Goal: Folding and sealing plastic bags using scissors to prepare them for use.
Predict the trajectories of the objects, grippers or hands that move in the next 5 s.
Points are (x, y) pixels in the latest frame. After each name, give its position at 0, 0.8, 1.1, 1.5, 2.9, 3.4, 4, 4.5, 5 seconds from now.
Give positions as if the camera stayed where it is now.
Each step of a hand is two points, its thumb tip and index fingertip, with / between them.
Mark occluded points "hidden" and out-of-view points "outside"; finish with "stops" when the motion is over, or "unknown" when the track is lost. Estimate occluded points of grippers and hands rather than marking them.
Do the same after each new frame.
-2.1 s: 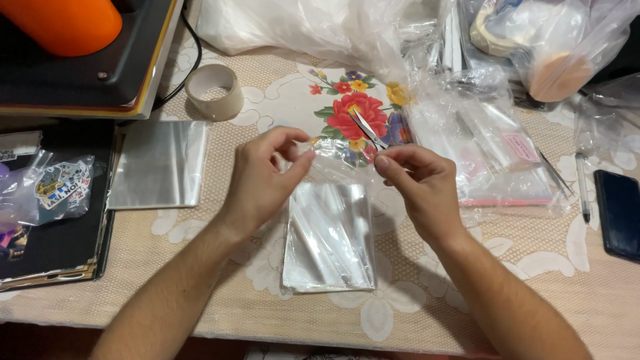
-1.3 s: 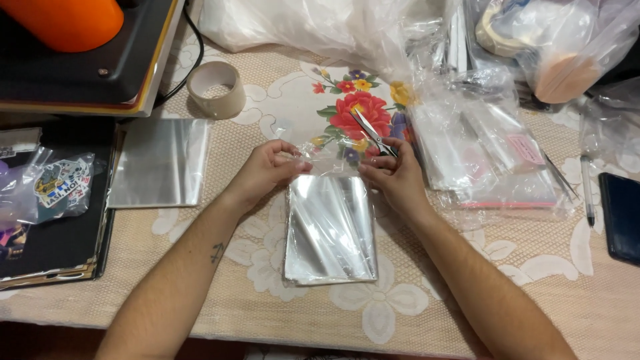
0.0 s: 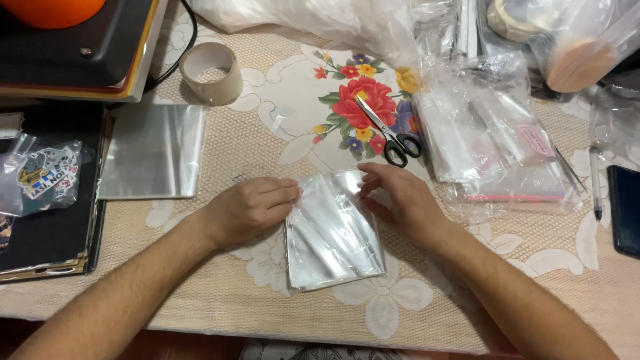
small packet of clear plastic sleeves: (334, 231) (349, 215) stops
left hand: (290, 210)/(290, 212) (323, 241)/(323, 261) (345, 267)/(346, 256) (343, 231)/(351, 177) (345, 231)/(348, 169) (344, 256)/(354, 187) (341, 264)/(348, 164) (342, 265)/(352, 167) (342, 265)/(353, 169)
right hand: (364, 199)/(358, 167) (364, 210)/(344, 185) (342, 223)/(352, 174) (343, 225)/(363, 164) (339, 226)/(362, 164) (349, 216)/(369, 162) (361, 206)/(361, 212) (355, 211)/(361, 219) (350, 213)/(366, 218)

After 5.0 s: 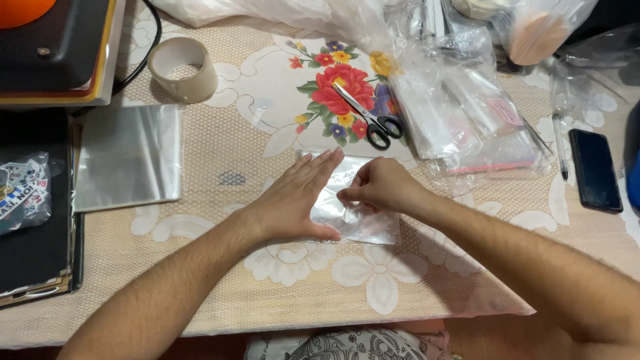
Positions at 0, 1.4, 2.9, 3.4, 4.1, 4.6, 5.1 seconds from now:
small packet of clear plastic sleeves: (344, 197) (336, 217) (104, 170) (107, 165) (127, 164) stops
large clear bag of sleeves with pink label: (466, 113) (466, 113) (466, 113) (466, 113) (478, 116) (478, 128) (479, 128)
left hand: (340, 246)/(341, 151) (315, 194)/(308, 177) (151, 148)/(98, 102) (173, 155)/(113, 101) (395, 149)/(396, 118) (432, 90)/(415, 74) (428, 86)/(440, 98)
right hand: (341, 196)/(357, 200) (358, 204)/(366, 199) (297, 213)/(288, 201) (412, 178)/(411, 173) (424, 166)/(433, 144) (442, 199)/(441, 199) (425, 195)/(433, 197)

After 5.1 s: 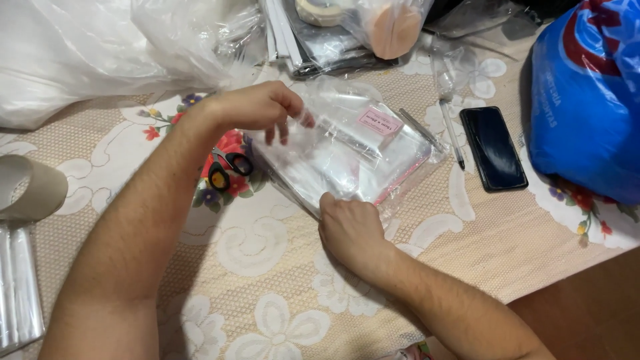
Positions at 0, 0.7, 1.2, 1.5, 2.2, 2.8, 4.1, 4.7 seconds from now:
large clear bag of sleeves with pink label: (345, 148) (349, 150) (353, 151) (356, 150) (341, 160) (337, 154) stops
folded stack of clear plastic sleeves: hidden hidden hidden hidden (196, 116) (264, 273) (267, 265) (247, 257)
left hand: (279, 119)/(303, 124) (316, 124)/(326, 116) (326, 110)/(334, 102) (332, 109)/(329, 106) (130, 75)/(129, 101) (230, 256)/(234, 240) (255, 273)/(236, 233) (231, 261)/(229, 229)
right hand: (328, 223)/(335, 223) (326, 222)/(334, 224) (326, 220)/(335, 222) (324, 219)/(334, 220) (322, 229)/(333, 231) (269, 254)/(258, 261) (256, 256)/(261, 245) (256, 253)/(260, 239)

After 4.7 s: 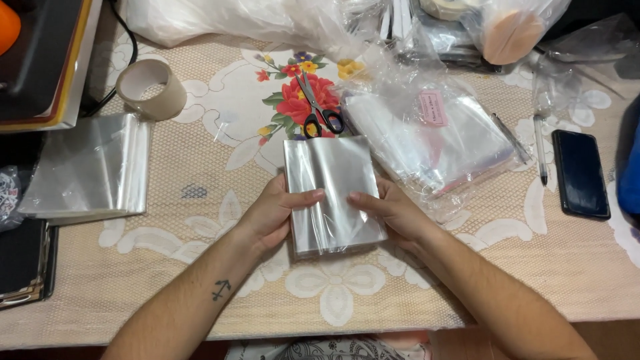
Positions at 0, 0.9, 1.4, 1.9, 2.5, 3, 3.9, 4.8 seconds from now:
folded stack of clear plastic sleeves: (334, 196) (335, 201) (345, 184) (345, 189) (343, 192) (341, 194) (334, 201) (298, 207)
left hand: (327, 191)/(320, 170) (321, 195)/(295, 143) (323, 202)/(323, 199) (317, 226)/(317, 221) (330, 231)/(347, 208) (334, 237)/(359, 208) (300, 213)/(302, 196) (292, 224)/(295, 203)
right hand: (346, 192)/(344, 187) (342, 189)/(340, 182) (364, 174)/(360, 178) (360, 178)/(356, 181) (353, 183)/(350, 182) (352, 187)/(351, 181) (342, 194)/(341, 189) (343, 209)/(344, 193)

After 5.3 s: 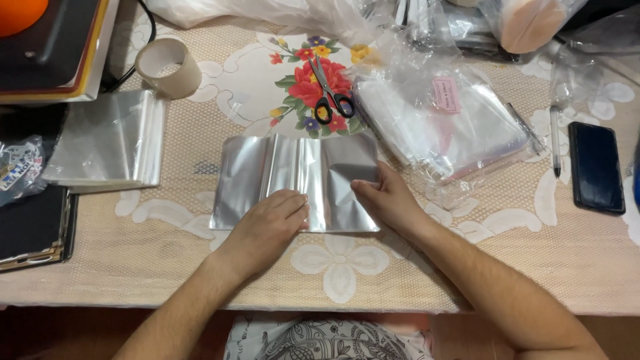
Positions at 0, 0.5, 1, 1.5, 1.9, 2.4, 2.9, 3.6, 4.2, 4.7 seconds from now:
folded stack of clear plastic sleeves: hidden hidden hidden (338, 181) (339, 182) (342, 187) (350, 185) (357, 204) (343, 243) (349, 163)
left hand: (309, 233)/(307, 212) (312, 234)/(314, 216) (310, 232)/(302, 222) (317, 169)/(290, 129) (313, 157)/(317, 153) (332, 167)/(327, 144) (339, 176)/(334, 147) (344, 196)/(356, 179) (323, 246)/(333, 228) (310, 154)/(295, 122)
right hand: (352, 186)/(355, 171) (354, 186)/(354, 174) (353, 187)/(354, 174) (348, 190)/(352, 176) (342, 182)/(365, 170) (351, 179)/(382, 146) (357, 186)/(357, 179) (371, 226)/(364, 195) (356, 265)/(350, 238) (363, 163)/(358, 175)

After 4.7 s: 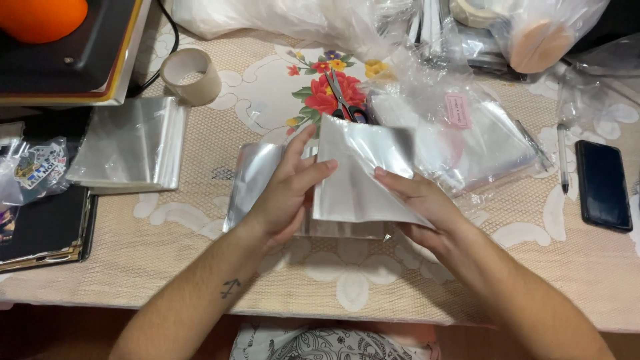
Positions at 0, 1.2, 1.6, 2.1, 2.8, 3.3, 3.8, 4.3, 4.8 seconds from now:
folded stack of clear plastic sleeves: (365, 172) (372, 183) (370, 185) (371, 183) (373, 168) (364, 173) (369, 169) (360, 176) (349, 178)
left hand: (331, 162)/(314, 131) (362, 204)/(360, 169) (356, 197)/(358, 170) (348, 192)/(355, 172) (345, 197)/(357, 192) (344, 199)/(364, 186) (346, 198)/(369, 189) (347, 197)/(353, 185) (312, 173)/(314, 179)
right hand: (378, 173)/(372, 184) (373, 188)/(364, 189) (368, 188)/(359, 190) (370, 184)/(360, 188) (378, 173)/(374, 176) (370, 177)/(367, 178) (372, 174)/(371, 174) (365, 182)/(360, 188) (360, 179)/(358, 184)

